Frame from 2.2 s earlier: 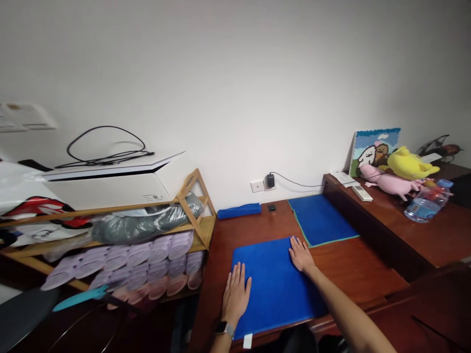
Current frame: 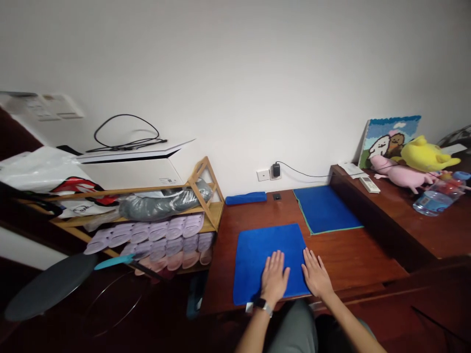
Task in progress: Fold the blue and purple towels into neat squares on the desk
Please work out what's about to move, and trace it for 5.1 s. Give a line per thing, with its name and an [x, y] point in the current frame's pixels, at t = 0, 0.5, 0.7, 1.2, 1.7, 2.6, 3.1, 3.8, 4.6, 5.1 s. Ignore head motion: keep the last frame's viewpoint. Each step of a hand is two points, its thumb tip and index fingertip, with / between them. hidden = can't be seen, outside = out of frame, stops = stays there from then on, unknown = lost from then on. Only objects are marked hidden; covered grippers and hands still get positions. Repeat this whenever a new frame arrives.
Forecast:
blue towel with white tag: [268, 259] [268, 259] [268, 259] [268, 259] [268, 259] [268, 259] [268, 259] [271, 268] [320, 327] [321, 184]
left hand: [286, 269]/[283, 253] [242, 273]/[238, 259] [242, 273]/[238, 259] [274, 250]/[272, 236] [252, 241]/[248, 231] [294, 269]/[289, 253] [240, 275]/[238, 261] [234, 310]/[247, 301] [255, 263]/[256, 261] [291, 176]/[291, 175]
right hand: [303, 265]/[303, 251] [303, 265]/[303, 251] [298, 248]/[299, 236] [293, 236]/[294, 226] [293, 237]/[294, 227] [302, 271]/[303, 255] [303, 269]/[302, 254] [317, 296]/[308, 293] [396, 270]/[378, 258] [360, 169]/[354, 167]

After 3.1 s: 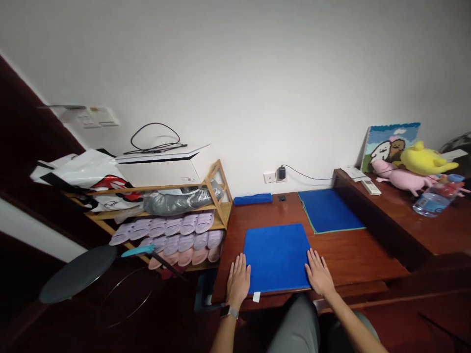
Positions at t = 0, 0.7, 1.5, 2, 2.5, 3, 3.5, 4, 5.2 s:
blue towel with white tag: [277, 257] [277, 261] [319, 296] [324, 184] [320, 200] stops
blue towel with white tag: [253, 199] [253, 199] [253, 199] [253, 199] [253, 199] [253, 199] [253, 199] [247, 201] [305, 285]
left hand: [248, 268]/[246, 255] [243, 298]/[254, 291] [265, 247]/[265, 246] [295, 177]/[295, 176] [304, 213]/[307, 215] [273, 232]/[277, 229] [241, 239]/[244, 235] [240, 242]/[244, 236] [299, 242]/[297, 237]
right hand: [307, 265]/[306, 251] [320, 288]/[312, 285] [386, 253]/[371, 245] [360, 171]/[355, 170] [350, 212]/[345, 210] [345, 228]/[340, 225] [278, 204]/[276, 206] [263, 198]/[263, 198] [310, 248]/[307, 238]

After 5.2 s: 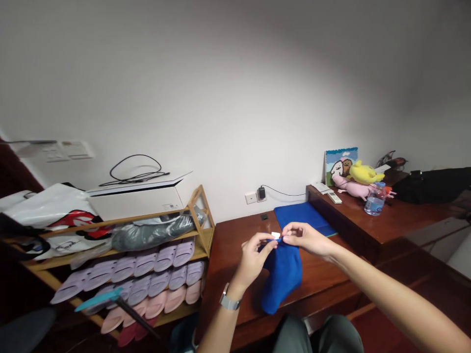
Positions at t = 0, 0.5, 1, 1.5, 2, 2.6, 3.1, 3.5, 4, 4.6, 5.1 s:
blue towel with white tag: [283, 274] [268, 257] [280, 269] [271, 252] [268, 245] [276, 272] stops
left hand: [276, 242]/[275, 240] [195, 229]/[192, 227] [179, 275]/[175, 276] [205, 230]/[208, 228] [204, 282]/[211, 277] unknown
right hand: [283, 243]/[283, 239] [350, 204]/[347, 202] [388, 238]/[384, 233] [343, 214]/[337, 215] [338, 246]/[334, 246] [344, 276]/[340, 276] [338, 250]/[335, 252] [321, 237]/[321, 237] [319, 231]/[318, 230] [276, 247]/[273, 239] [289, 246]/[289, 238]

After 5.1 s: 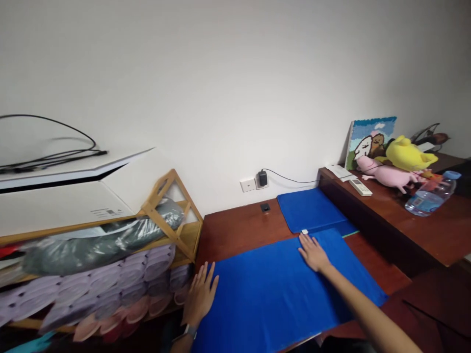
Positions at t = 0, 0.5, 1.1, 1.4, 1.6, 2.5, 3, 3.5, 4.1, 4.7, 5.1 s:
right hand: [299, 250]/[298, 237] [333, 242]/[332, 232] [247, 275]/[246, 258] [317, 244]/[316, 233] [332, 240]/[332, 229] [253, 274]/[252, 258] [336, 240]/[335, 230] [263, 262]/[261, 246] [322, 243]/[320, 232] [287, 253]/[284, 239] [267, 272]/[265, 255]

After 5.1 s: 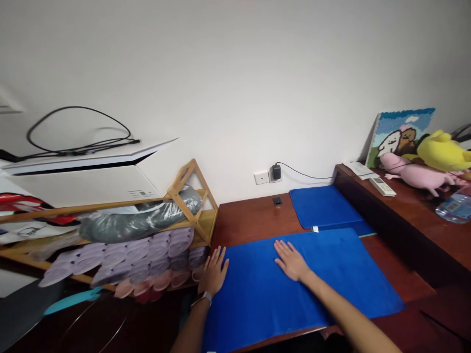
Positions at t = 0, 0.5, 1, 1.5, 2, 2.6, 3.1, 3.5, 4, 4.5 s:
left hand: [227, 260]/[225, 247] [225, 260]/[224, 246] [233, 294]/[235, 274] [234, 308]/[234, 285] unknown
right hand: [276, 260]/[274, 244] [345, 238]/[343, 227] [301, 276]/[298, 254] [292, 295]/[291, 273] [374, 275]/[370, 259] [316, 268]/[313, 251] [329, 247]/[327, 234] [305, 247]/[304, 233] [348, 237]/[348, 226] [267, 261]/[266, 244]

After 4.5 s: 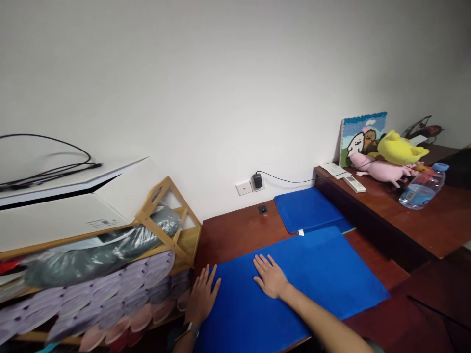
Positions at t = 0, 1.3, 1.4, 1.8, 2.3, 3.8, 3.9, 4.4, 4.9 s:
blue towel with white tag: [287, 285] [284, 288] [285, 287] [283, 293] [246, 327] [226, 336] [229, 336] outside hidden
left hand: [217, 279]/[214, 265] [389, 300]/[383, 290] [386, 293]/[383, 289] [368, 289]/[366, 279] outside unknown
right hand: [254, 275]/[252, 257] [341, 232]/[333, 225] [341, 233]/[333, 226] [334, 223]/[330, 221] [230, 251]/[226, 252] [203, 277]/[197, 282] [206, 274]/[202, 279] [267, 259]/[268, 251] [345, 285]/[328, 260]

